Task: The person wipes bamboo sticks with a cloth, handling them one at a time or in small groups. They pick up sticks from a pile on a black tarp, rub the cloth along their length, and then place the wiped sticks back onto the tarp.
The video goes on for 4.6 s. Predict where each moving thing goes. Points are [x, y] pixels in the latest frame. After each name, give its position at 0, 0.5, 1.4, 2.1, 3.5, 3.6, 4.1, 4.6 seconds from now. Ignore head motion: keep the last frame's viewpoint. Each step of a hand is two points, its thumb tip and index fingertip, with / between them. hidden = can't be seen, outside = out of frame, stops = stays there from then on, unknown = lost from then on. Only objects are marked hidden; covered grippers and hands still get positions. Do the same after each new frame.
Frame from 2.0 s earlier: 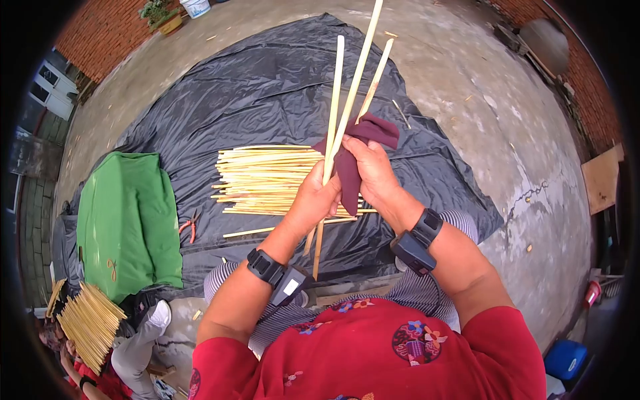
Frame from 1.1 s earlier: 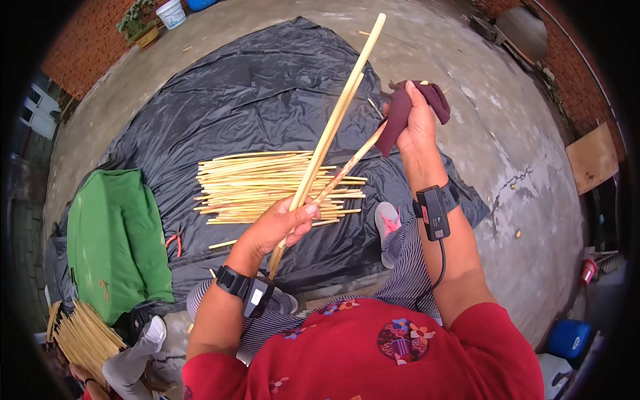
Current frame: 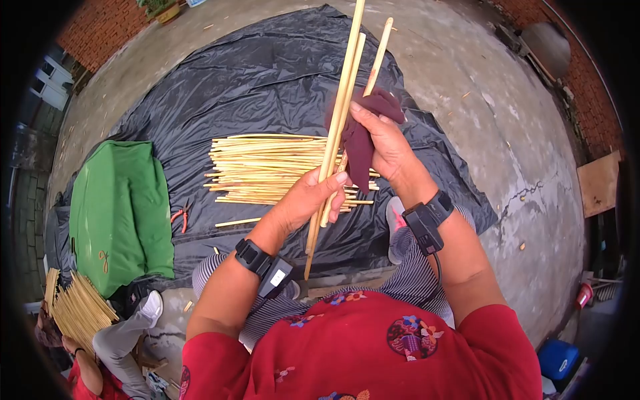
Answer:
maroon cloth: [362, 125] [341, 138] [310, 152] [313, 199] [344, 170] [347, 160] [377, 139] [386, 148]
small bunch of bamboo sticks: [337, 145] [327, 143] [285, 150] [262, 163] [192, 143] [182, 146] [137, 287] [218, 327]
left hand: [344, 173]/[347, 185] [335, 167]/[349, 179] [290, 107]/[304, 108] [259, 117]/[263, 128] [172, 128]/[184, 128] [162, 133]/[173, 131] [135, 278]/[139, 276] [226, 332]/[221, 330]
right hand: [355, 104]/[345, 102] [329, 134]/[321, 142] [288, 161]/[283, 160] [288, 210]/[283, 206] [349, 186]/[354, 178] [351, 176]/[360, 168] [360, 138]/[362, 130] [370, 144]/[371, 137]

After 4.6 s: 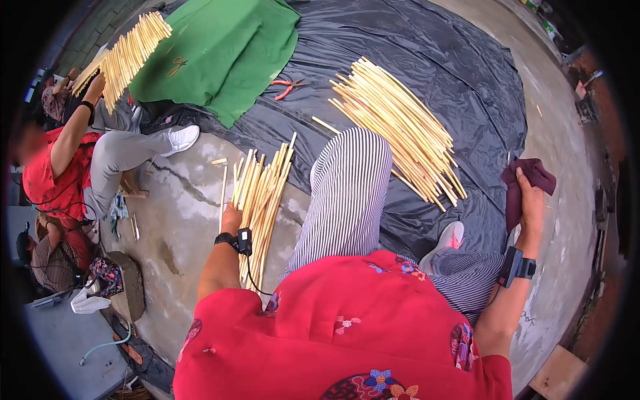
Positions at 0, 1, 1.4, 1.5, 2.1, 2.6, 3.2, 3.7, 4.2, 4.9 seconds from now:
maroon cloth: [524, 182] [527, 178] [529, 178] [527, 176] [530, 174] [524, 171] [519, 172] [519, 172] [541, 163] [504, 116]
small bunch of bamboo sticks: hidden hidden hidden hidden hidden [385, 158] [386, 162] [383, 168] [419, 143] [500, 135]
left hand: [239, 210]/[235, 205] [476, 370]/[495, 363] [474, 363]/[493, 358] [481, 360]/[498, 357] [413, 143]/[412, 141] [385, 157]/[392, 148] [379, 159]/[387, 150] [378, 161]/[380, 160] [415, 144]/[413, 139] [510, 145]/[506, 146]
right hand: [520, 170]/[519, 166] [518, 168]/[518, 163] [520, 171]/[521, 167] [515, 170]/[517, 164] [517, 172]/[523, 166] [510, 170]/[517, 166] [503, 175]/[512, 169] [502, 177]/[511, 170] [531, 159]/[532, 154] [508, 142]/[515, 121]

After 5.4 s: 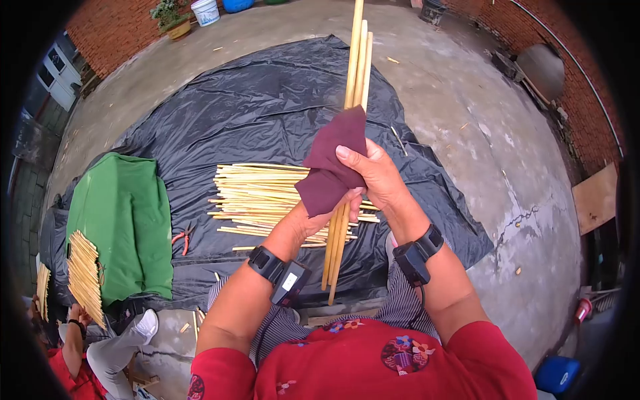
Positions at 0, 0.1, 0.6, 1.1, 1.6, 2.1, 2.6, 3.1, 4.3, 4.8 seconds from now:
maroon cloth: [332, 160] [335, 150] [336, 152] [396, 129] [361, 142] [348, 161] [353, 159] [371, 145] [462, 136] [436, 127]
small bunch of bamboo sticks: [348, 165] [349, 160] [347, 153] [389, 160] [375, 157] [363, 167] [365, 165] [372, 163] [358, 185] [331, 167]
left hand: [359, 184]/[359, 195] [358, 180]/[358, 194] [353, 178]/[351, 182] [371, 199]/[360, 197] [364, 194]/[359, 190] [365, 194]/[359, 208] [363, 195]/[364, 210] [368, 195]/[367, 202] [323, 219]/[316, 226] [320, 190]/[321, 208]
right hand: [341, 146]/[334, 142] [345, 134]/[337, 133] [338, 144]/[337, 139] [397, 114]/[397, 109] [366, 134]/[367, 123] [356, 144]/[356, 133] [378, 135]/[362, 132] [396, 127]/[383, 122] [474, 126]/[469, 127] [461, 116]/[442, 106]

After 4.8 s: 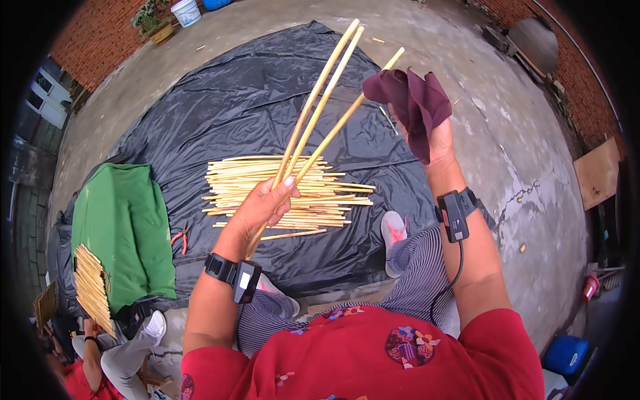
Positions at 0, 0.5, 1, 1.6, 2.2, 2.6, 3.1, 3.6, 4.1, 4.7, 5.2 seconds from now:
maroon cloth: [412, 102] [367, 117] [328, 149] [367, 124] [423, 107] [428, 98] [312, 196] [304, 203] [325, 195] [374, 142] [374, 127]
small bunch of bamboo sticks: [302, 155] [320, 151] [326, 155] [339, 164] [302, 176] [275, 179] [293, 192] [295, 198] [291, 192] [268, 190] [254, 169]
left hand: [292, 179]/[297, 197] [314, 177]/[316, 193] [326, 189]/[326, 198] [321, 197]/[309, 190] [277, 203]/[264, 198] [260, 200]/[246, 197] [278, 204]/[265, 198] [278, 208]/[266, 205] [269, 209]/[257, 204] [249, 211]/[236, 207] [254, 187]/[260, 196]
right hand: [438, 88]/[417, 79] [378, 103]/[365, 98] [339, 131]/[330, 128] [373, 102]/[371, 99] [442, 91]/[431, 90] [447, 89]/[443, 78] [313, 196]/[305, 185] [310, 208]/[302, 197] [331, 185]/[327, 176] [381, 132]/[379, 119] [405, 93]/[386, 96]

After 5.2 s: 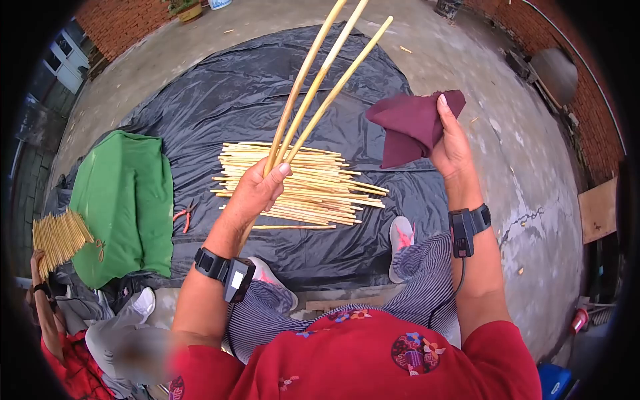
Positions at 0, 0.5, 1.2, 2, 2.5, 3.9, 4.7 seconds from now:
maroon cloth: [412, 124] [355, 142] [367, 128] [438, 108] [404, 114] [340, 169] [389, 142]
small bunch of bamboo sticks: [287, 145] [335, 145] [358, 145] [306, 135] [322, 133] [324, 165] [316, 165]
left hand: [286, 163]/[288, 175] [335, 170]/[335, 179] [344, 187]/[341, 189] [313, 162]/[313, 177] [330, 156]/[335, 173] [317, 170]/[321, 142] [294, 186]/[280, 181]
right hand: [446, 96]/[427, 96] [374, 107]/[366, 112] [387, 106]/[378, 105] [465, 101]/[450, 87] [442, 102]/[413, 89] [346, 164]/[343, 157] [394, 140]/[389, 134]

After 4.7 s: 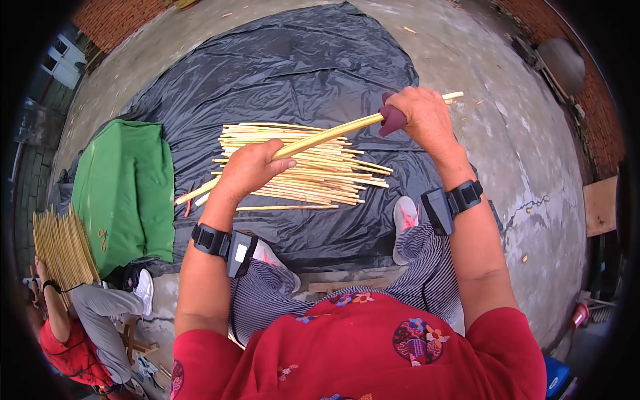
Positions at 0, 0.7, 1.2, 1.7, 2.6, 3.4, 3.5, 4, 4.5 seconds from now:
maroon cloth: [392, 117] [408, 94] [349, 97] [360, 96] [424, 79] [466, 87] [468, 84] [402, 91] [358, 112]
small bunch of bamboo sticks: [315, 140] [272, 112] [344, 111] [351, 111] [371, 133] [354, 134] [353, 133] [326, 119] [342, 113]
left hand: [292, 163]/[278, 158] [283, 125]/[287, 136] [348, 135]/[350, 147] [360, 139]/[359, 149] [362, 170]/[363, 192] [343, 172]/[338, 185] [344, 173]/[340, 185] [335, 149]/[334, 153] [349, 148]/[334, 126]
right hand: [397, 114]/[392, 108] [430, 70]/[413, 66] [356, 86]/[346, 85] [367, 82]/[362, 78] [427, 65]/[419, 60] [486, 82]/[480, 77] [490, 85]/[483, 79] [432, 71]/[415, 69] [354, 111]/[355, 97]

